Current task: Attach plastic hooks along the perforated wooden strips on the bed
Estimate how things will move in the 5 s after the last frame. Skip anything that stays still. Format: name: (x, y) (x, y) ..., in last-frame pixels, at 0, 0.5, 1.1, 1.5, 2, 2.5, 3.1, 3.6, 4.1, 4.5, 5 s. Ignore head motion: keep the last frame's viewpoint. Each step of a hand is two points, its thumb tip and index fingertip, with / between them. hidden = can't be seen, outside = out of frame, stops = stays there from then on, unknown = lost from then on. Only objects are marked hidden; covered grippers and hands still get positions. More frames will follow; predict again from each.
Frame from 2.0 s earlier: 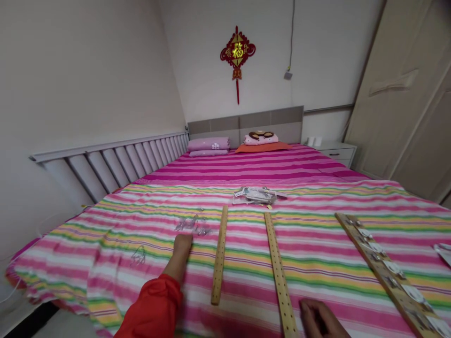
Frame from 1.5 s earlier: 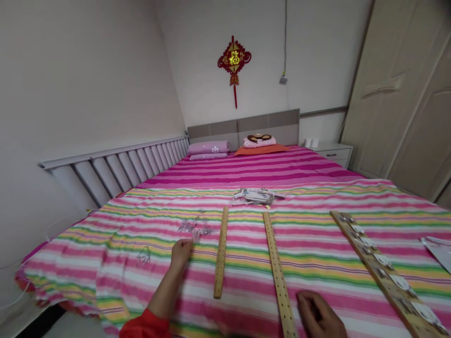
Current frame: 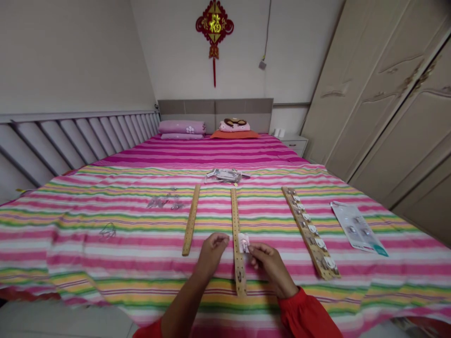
clear plastic adhesive hook: hidden hidden hidden hidden hidden hidden hidden (168, 208) (165, 213) (186, 224) (224, 246)
left hand: (230, 238)/(228, 239) (231, 248)/(233, 245) (232, 251)/(238, 244) (234, 250)/(239, 245) (230, 250)/(236, 242) (171, 209)/(172, 210) (170, 209)/(171, 212) (171, 209)/(169, 212) (162, 214)/(163, 218) (183, 229)/(183, 232) (219, 254)/(224, 254)
right hand: (249, 246)/(248, 247) (244, 248)/(246, 249) (242, 249)/(245, 252) (242, 249)/(244, 252) (241, 240)/(242, 243) (242, 237)/(242, 242) (242, 236)/(242, 240) (242, 236)/(242, 241) (242, 236)/(242, 241) (244, 235)/(245, 239) (227, 249)/(228, 254)

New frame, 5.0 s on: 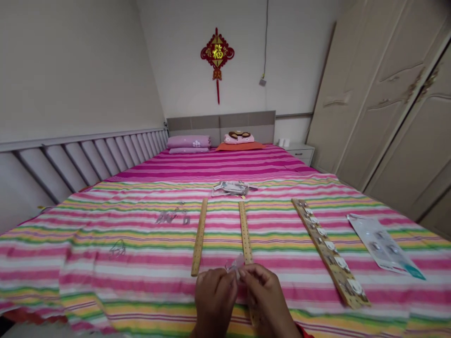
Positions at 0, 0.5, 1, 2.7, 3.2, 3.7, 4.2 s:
clear plastic adhesive hook: (236, 267) (246, 264) (251, 248) (247, 251) stops
left hand: (231, 276)/(236, 275) (248, 281)/(251, 280) (235, 250)/(236, 248) (241, 254)/(248, 246) (206, 227)/(208, 225) (188, 222)/(186, 224) (184, 222)/(183, 229)
right hand: (239, 270)/(240, 276) (249, 267)/(253, 275) (255, 246)/(259, 253) (249, 244)/(256, 251) (252, 241)/(258, 254) stops

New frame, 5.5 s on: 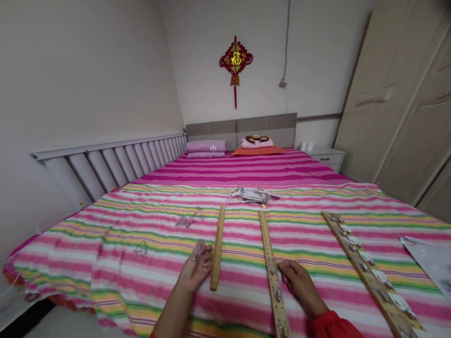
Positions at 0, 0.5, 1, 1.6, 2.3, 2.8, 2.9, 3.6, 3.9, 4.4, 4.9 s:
clear plastic adhesive hook: (199, 250) (246, 282) (274, 309) (285, 287) (282, 269) (274, 246) (272, 244) (271, 245) (271, 246) (273, 257) (273, 257)
left hand: (202, 243)/(204, 248) (242, 267)/(244, 272) (267, 277)/(268, 289) (273, 284)/(271, 284) (276, 267)/(271, 266) (269, 244)/(266, 245) (268, 244)/(266, 245) (264, 246)/(264, 248) (264, 248)/(262, 248) (245, 241)/(244, 243) (205, 245)/(201, 252)
right hand: (278, 261)/(284, 271) (273, 282)/(275, 282) (279, 303)/(274, 301) (290, 289)/(283, 288) (287, 271)/(287, 278) (275, 247)/(280, 255) (274, 247)/(279, 255) (273, 248)/(279, 256) (272, 247)/(277, 255) (278, 246)/(277, 246) (277, 247)/(277, 250)

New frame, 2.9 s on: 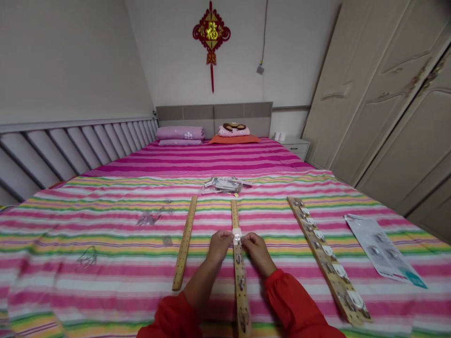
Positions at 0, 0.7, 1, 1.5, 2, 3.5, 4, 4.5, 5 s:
clear plastic adhesive hook: (167, 240) (167, 240) (167, 240) (167, 240) (166, 243) (223, 302) (228, 319) (229, 295) (237, 264)
left hand: (235, 235)/(233, 236) (233, 236)/(232, 239) (233, 238)/(230, 239) (211, 236)/(210, 237) (169, 243)/(164, 252) (214, 311)/(215, 311) (218, 328)/(224, 330) (225, 307)/(237, 319) (233, 263)/(230, 262)
right hand: (241, 237)/(245, 244) (241, 237)/(245, 245) (240, 237)/(244, 244) (245, 236)/(244, 235) (243, 237)/(244, 239) (234, 299)/(222, 289) (227, 308)/(223, 311) (238, 291)/(241, 297) (243, 258)/(248, 265)

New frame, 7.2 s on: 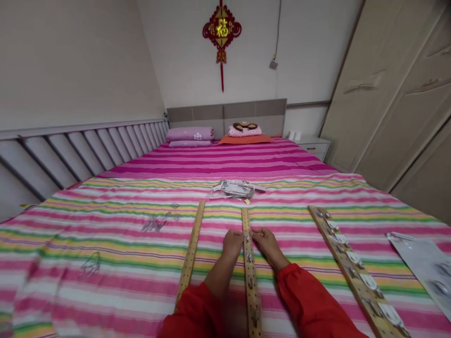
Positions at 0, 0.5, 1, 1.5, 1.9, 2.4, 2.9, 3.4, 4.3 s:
clear plastic adhesive hook: hidden (147, 227) (149, 227) (146, 239) (150, 249) (150, 258) (136, 255) (145, 264) outside
clear plastic adhesive hook: hidden hidden hidden (157, 237) (164, 249) (168, 258) (170, 257) stops
left hand: (247, 235)/(244, 237) (194, 225)/(193, 224) (158, 229)/(154, 233) (147, 242)/(147, 242) (149, 254)/(149, 251) (150, 262)/(152, 258) (141, 259)/(140, 257) (152, 269)/(147, 265) outside
right hand: (249, 230)/(253, 234) (255, 229)/(258, 238) (255, 229)/(258, 237) (254, 230)/(258, 239) (217, 240)/(219, 242) (173, 257)/(166, 262) (174, 262)/(170, 273) (175, 264)/(176, 273) (190, 337)/outside

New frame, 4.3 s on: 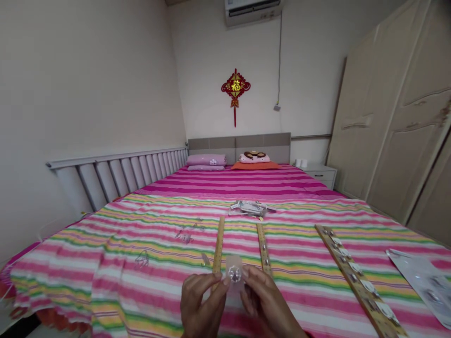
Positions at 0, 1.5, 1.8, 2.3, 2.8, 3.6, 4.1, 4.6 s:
clear plastic adhesive hook: (235, 272) (282, 252) (275, 237) (266, 226) (264, 228) (264, 230) (265, 238) (265, 238)
left hand: (218, 290)/(210, 286) (269, 262)/(269, 260) (270, 238)/(268, 241) (261, 231)/(259, 232) (259, 233)/(259, 235) (260, 235)/(258, 238) (257, 226)/(255, 231) (206, 266)/(202, 261)
right hand: (244, 266)/(239, 281) (283, 252)/(286, 264) (276, 239)/(281, 248) (267, 230)/(271, 235) (266, 233)/(269, 237) (265, 233)/(269, 238) (269, 228)/(271, 237) (272, 240)/(275, 246)

